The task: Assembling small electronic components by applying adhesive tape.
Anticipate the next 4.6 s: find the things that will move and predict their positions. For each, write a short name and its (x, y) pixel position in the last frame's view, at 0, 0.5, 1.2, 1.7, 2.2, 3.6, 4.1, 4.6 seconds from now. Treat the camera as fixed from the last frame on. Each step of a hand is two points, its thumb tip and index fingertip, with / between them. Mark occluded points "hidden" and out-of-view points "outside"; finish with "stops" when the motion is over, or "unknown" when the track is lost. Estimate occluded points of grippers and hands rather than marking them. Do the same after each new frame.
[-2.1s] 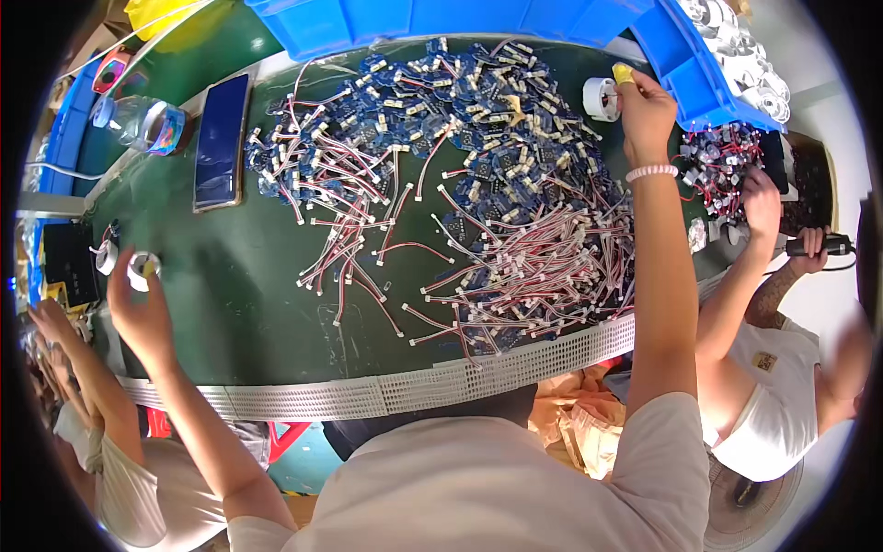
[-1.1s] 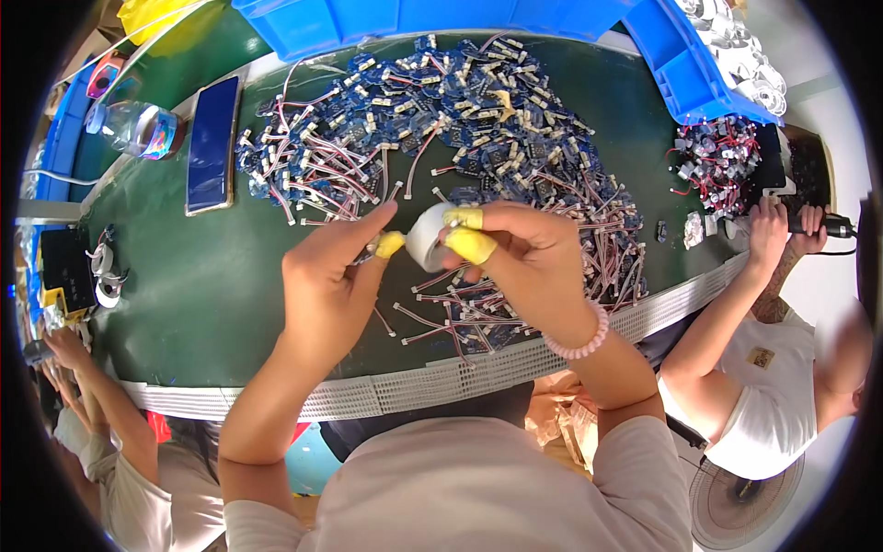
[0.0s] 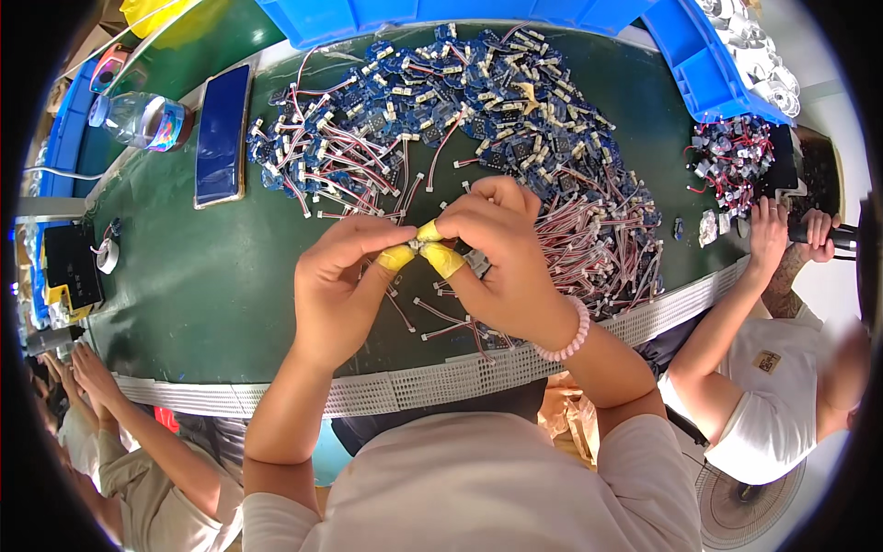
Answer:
white round plastic housing: (466, 262) (434, 279) (442, 259) (427, 256) (416, 274) (418, 283) (407, 344) (161, 229)
small blue circuit board: (410, 246) (415, 244) (387, 232) (386, 221) (387, 233) (408, 312) (396, 370) (164, 177)
red and white connector wire: (440, 153) (440, 153) (439, 155) (438, 213) (445, 227) (434, 303) (446, 331) hidden
left hand: (398, 258)/(410, 230) (399, 250)/(414, 231) (387, 240)/(388, 210) (393, 238)/(391, 207) (389, 247)/(391, 220) (400, 317)/(407, 296) (378, 373)/(383, 353) (409, 223)/(428, 192)
right hand: (442, 258)/(439, 238) (442, 265)/(439, 246) (474, 129)/(468, 118) (431, 227)/(425, 211) (429, 238)/(421, 225) (444, 314)/(435, 304) (439, 341)/(445, 308) (495, 227)/(504, 225)

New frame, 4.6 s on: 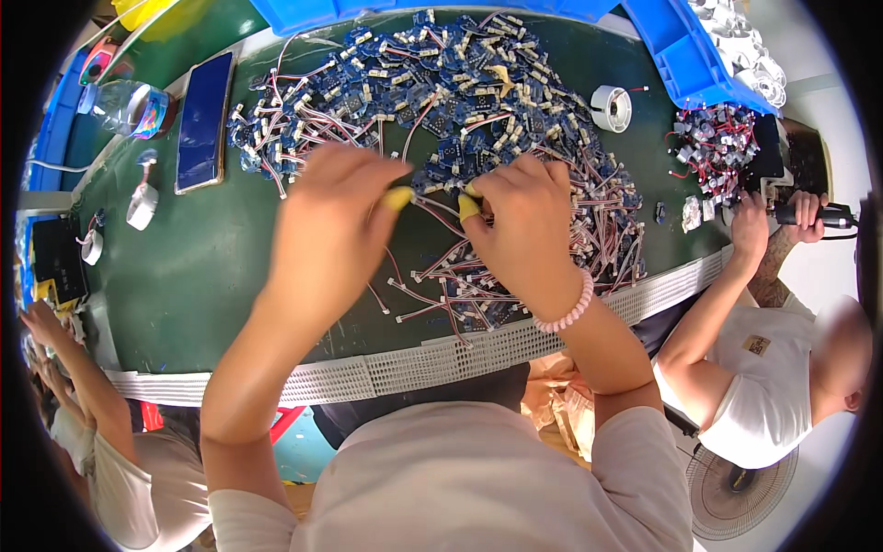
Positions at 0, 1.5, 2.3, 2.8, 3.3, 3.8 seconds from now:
small blue circuit board: (418, 185) (395, 243) (397, 294) hidden hidden hidden
red and white connector wire: (441, 210) (444, 248) (418, 294) hidden hidden hidden
left hand: (384, 201)/(401, 170) (388, 262)/(396, 229) (387, 304)/(404, 282) (307, 123)/(320, 82) (420, 165)/(424, 153) (428, 187)/(465, 164)
right hand: (471, 207)/(480, 205) (431, 266)/(432, 245) (428, 305)/(420, 282) (425, 188)/(428, 186) (529, 157)/(527, 141) (530, 178)/(531, 160)

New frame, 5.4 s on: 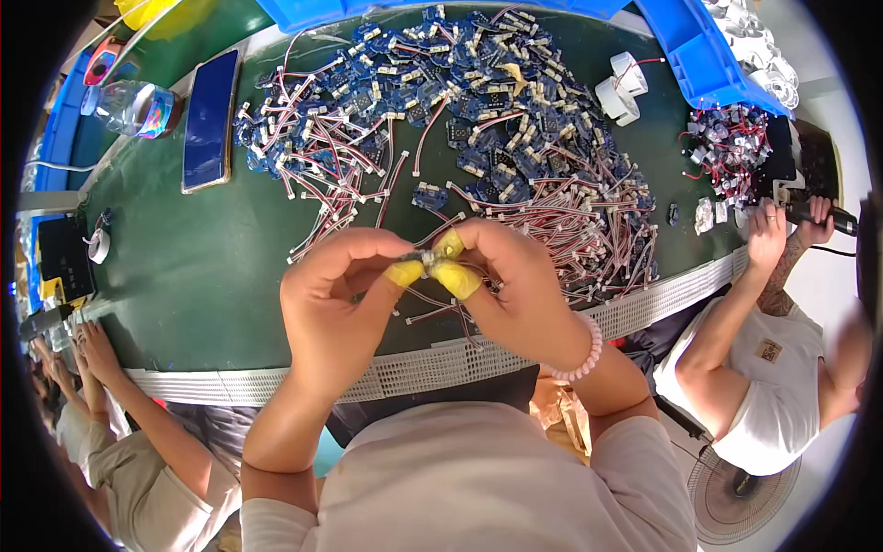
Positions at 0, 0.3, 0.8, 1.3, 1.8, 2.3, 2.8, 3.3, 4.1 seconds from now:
small blue circuit board: (413, 257) (421, 292) (407, 279) hidden hidden hidden hidden hidden hidden
red and white connector wire: (441, 259) (456, 310) (448, 303) hidden hidden hidden hidden hidden hidden
small blue circuit board: (429, 197) (429, 197) (429, 197) (429, 197) (437, 225) (403, 241) (417, 288) hidden hidden
red and white connector wire: hidden hidden hidden hidden (462, 218) (447, 242) (438, 291) hidden hidden
left hand: (402, 271)/(403, 242) (414, 302)/(415, 277) (406, 297)/(406, 266) (271, 117)/(273, 82) (423, 234)/(431, 219) (402, 258)/(416, 227) (416, 303)/(435, 277) (305, 132)/(332, 95) (423, 243)/(448, 200)
right hand: (445, 272)/(445, 252) (455, 296)/(447, 289) (443, 286)/(433, 276) (474, 198)/(475, 200) (470, 234)/(470, 205) (444, 258)/(441, 237) (446, 302)/(447, 286) (460, 192)/(458, 191) (512, 237)/(509, 215)

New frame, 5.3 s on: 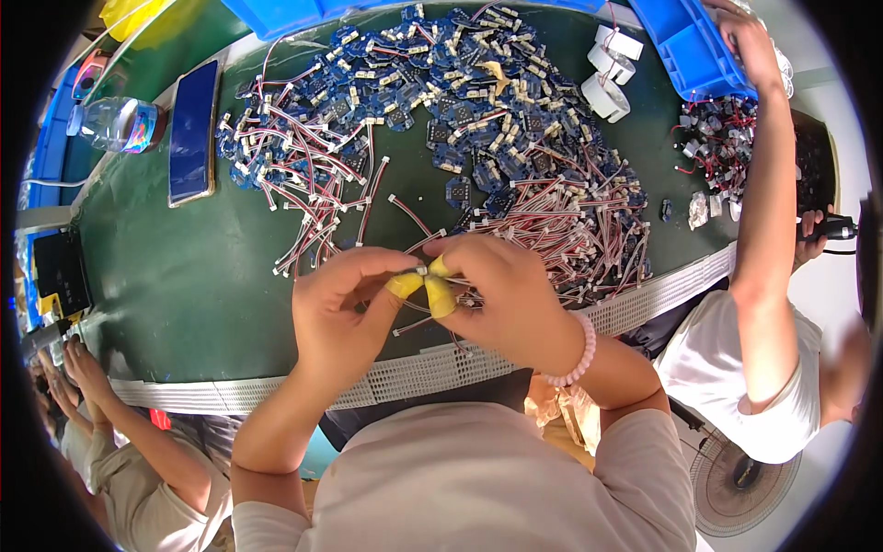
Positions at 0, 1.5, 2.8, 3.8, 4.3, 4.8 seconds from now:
small blue circuit board: hidden hidden (423, 274) (440, 315) hidden hidden
red and white connector wire: hidden (565, 209) (451, 284) (463, 334) hidden hidden
left hand: (403, 281)/(409, 257) (478, 217)/(496, 195) (412, 283)/(429, 252) (433, 322)/(453, 298) (319, 145)/(334, 103) (432, 202)/(452, 177)
right hand: (436, 284)/(445, 268) (579, 204)/(580, 184) (462, 278)/(466, 262) (470, 325)/(492, 318) (516, 204)/(516, 193) (520, 195)/(522, 175)

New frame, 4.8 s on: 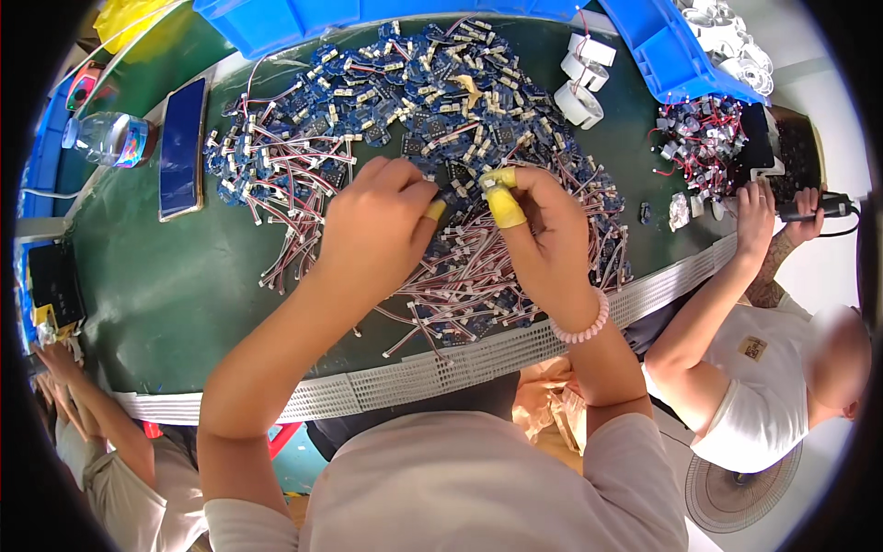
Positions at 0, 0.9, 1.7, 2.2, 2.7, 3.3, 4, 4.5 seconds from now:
small blue circuit board: hidden (381, 264) (404, 324) (414, 349) (260, 167) hidden hidden hidden
red and white connector wire: (486, 186) (435, 258) (427, 323) (433, 360) (308, 161) hidden hidden hidden
small blue circuit board: hidden hidden hidden hidden hidden hidden (376, 231) (393, 265)
red and white connector wire: hidden hidden hidden hidden hidden (486, 206) (444, 244) (437, 272)
left hand: (409, 213)/(427, 188) (383, 281)/(388, 245) (388, 327)/(415, 305) (416, 367)/(429, 338) (259, 197)/(268, 152) (393, 207)/(405, 195) (377, 251)/(374, 215) (389, 279)/(389, 250)
right hand: (493, 203)/(494, 183) (428, 268)/(426, 250) (435, 332)/(443, 323) (446, 363)/(445, 346) (451, 247)/(472, 223) (497, 215)/(497, 194) (427, 257)/(425, 237) (428, 281)/(430, 264)

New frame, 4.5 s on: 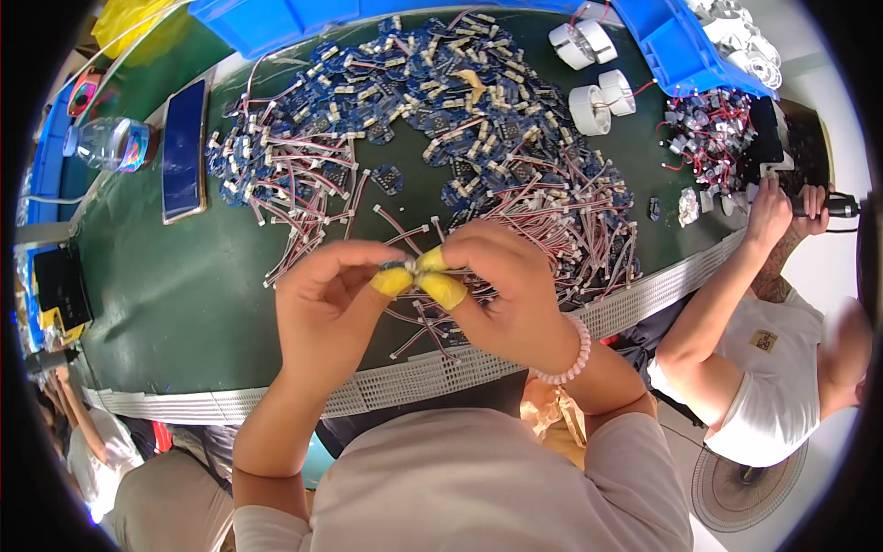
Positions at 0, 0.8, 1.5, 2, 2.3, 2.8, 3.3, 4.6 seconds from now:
white round plastic housing: (589, 110) (588, 109) (450, 258) (448, 280) (403, 307) (344, 258) (340, 255) (192, 295)
small blue circuit board: (388, 179) (388, 179) (388, 232) (393, 261) (397, 276) (311, 259) (319, 270) (138, 309)
red and white connector wire: hidden hidden hidden (391, 225) (391, 225) (374, 206) (372, 190) hidden
left hand: (392, 280)/(392, 250) (283, 158)/(290, 114) (394, 247)/(391, 222) (388, 276)/(389, 246) (381, 281)/(392, 263) (315, 270)/(310, 246) (319, 282)/(315, 252) (148, 312)/(136, 294)
right hand: (433, 282)/(434, 264) (602, 107)/(610, 97) (448, 253)/(443, 228) (426, 279)/(422, 256) (426, 315)/(419, 286) (399, 214)/(395, 209) (389, 202)/(387, 184) (590, 91)/(614, 72)

